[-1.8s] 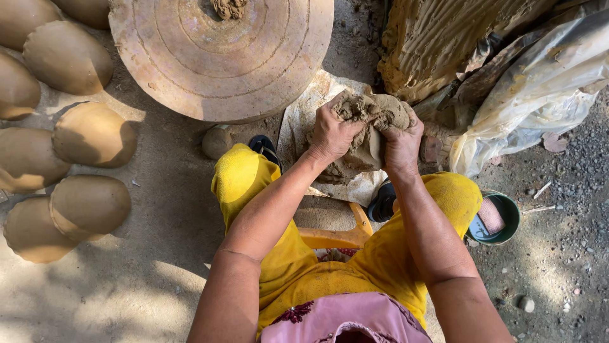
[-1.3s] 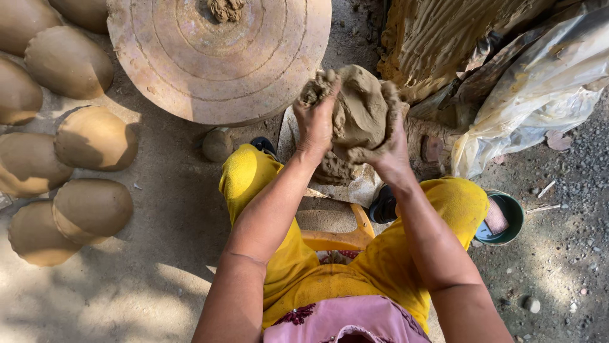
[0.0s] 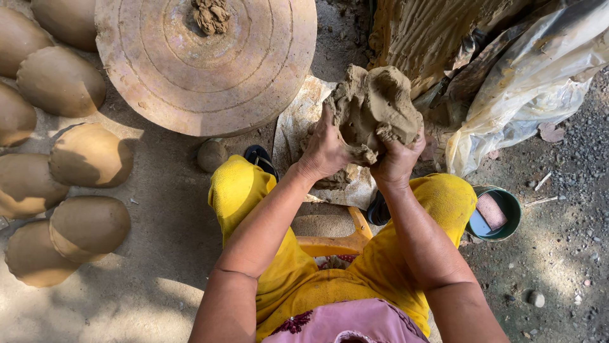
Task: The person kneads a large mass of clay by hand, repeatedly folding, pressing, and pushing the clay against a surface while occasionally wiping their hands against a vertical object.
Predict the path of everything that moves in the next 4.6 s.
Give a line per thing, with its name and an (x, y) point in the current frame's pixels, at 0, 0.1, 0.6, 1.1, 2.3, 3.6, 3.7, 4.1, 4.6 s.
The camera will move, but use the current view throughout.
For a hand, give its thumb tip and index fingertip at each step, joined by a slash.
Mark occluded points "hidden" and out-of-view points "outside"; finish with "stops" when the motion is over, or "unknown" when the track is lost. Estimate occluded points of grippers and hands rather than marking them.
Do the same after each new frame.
large lump of wet brown clay: (375, 111) (375, 110) (369, 114) (371, 109) (307, 108) (330, 122) (328, 127) (330, 125) (320, 109)
left hand: (365, 150)/(349, 107) (365, 148)/(335, 98) (342, 124)/(340, 114) (352, 126)/(337, 101) (291, 92)/(287, 86) (318, 125)/(301, 103) (316, 134)/(293, 106) (320, 130)/(306, 105) (299, 100)/(297, 88)
right hand: (386, 130)/(399, 112) (385, 131)/(398, 113) (388, 129)/(397, 106) (395, 127)/(395, 102) (382, 141)/(396, 129) (382, 147)/(388, 146) (395, 144)/(398, 135) (359, 155)/(354, 135) (403, 123)/(408, 112)

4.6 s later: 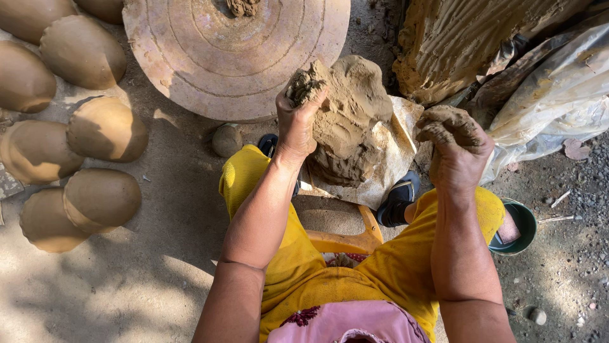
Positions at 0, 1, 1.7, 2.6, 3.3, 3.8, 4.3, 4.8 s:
large lump of wet brown clay: (346, 103) (349, 111) (376, 118) (360, 112) (385, 119) (376, 139) (363, 116) (380, 125)
left hand: (327, 92)/(325, 80) (322, 90)/(327, 75) (369, 140)/(360, 100) (348, 103)/(351, 99) (345, 115)/(353, 115) (374, 136)/(372, 107) (331, 98)/(338, 104) (339, 102)/(348, 94)

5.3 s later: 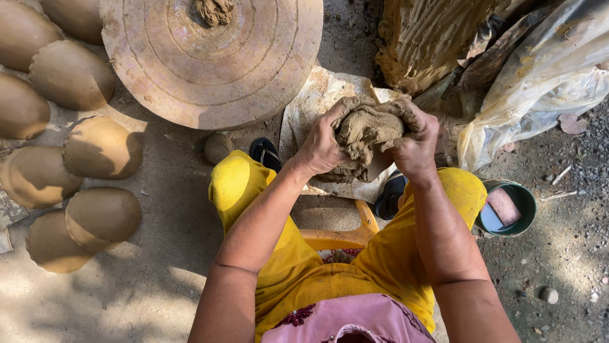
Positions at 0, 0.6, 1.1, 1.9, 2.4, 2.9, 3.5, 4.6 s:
large lump of wet brown clay: (369, 130) (354, 133) (339, 117) (336, 113) (334, 102) (363, 103) (372, 104) (385, 99)
left hand: (363, 161)/(350, 106) (348, 122)/(354, 113) (328, 115)/(333, 105) (322, 105)/(327, 92) (321, 100)/(327, 89) (328, 105)/(331, 92) (358, 103)/(349, 93) (355, 107)/(356, 106)
right hand: (382, 122)/(379, 112) (393, 142)/(419, 83) (363, 148)/(353, 129) (509, 106)/(532, 55) (342, 156)/(380, 67) (384, 112)/(387, 93) (381, 113)/(394, 95) (398, 112)/(416, 89)

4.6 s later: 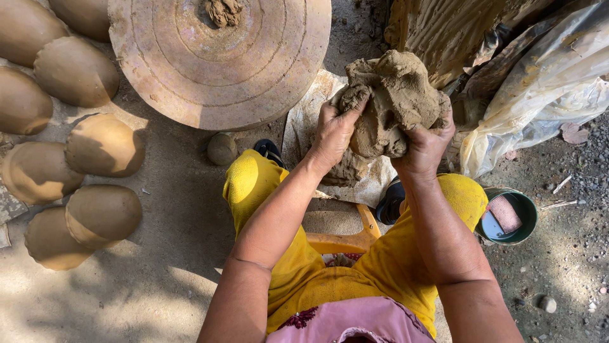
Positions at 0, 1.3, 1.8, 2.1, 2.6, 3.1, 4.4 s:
large lump of wet brown clay: (392, 101) (347, 118) (337, 118) (344, 121) (348, 110) (371, 131) (380, 112)
left hand: (361, 109)/(362, 108) (339, 113)/(328, 94) (329, 99)/(326, 88) (338, 106)/(332, 95) (331, 99)/(334, 88) (364, 140)/(340, 76) (356, 103)/(346, 84)
right hand: (405, 115)/(423, 91) (365, 145)/(359, 138) (391, 140)/(398, 140) (471, 125)/(496, 100) (391, 114)/(418, 45) (393, 122)/(406, 80) (389, 123)/(405, 103)

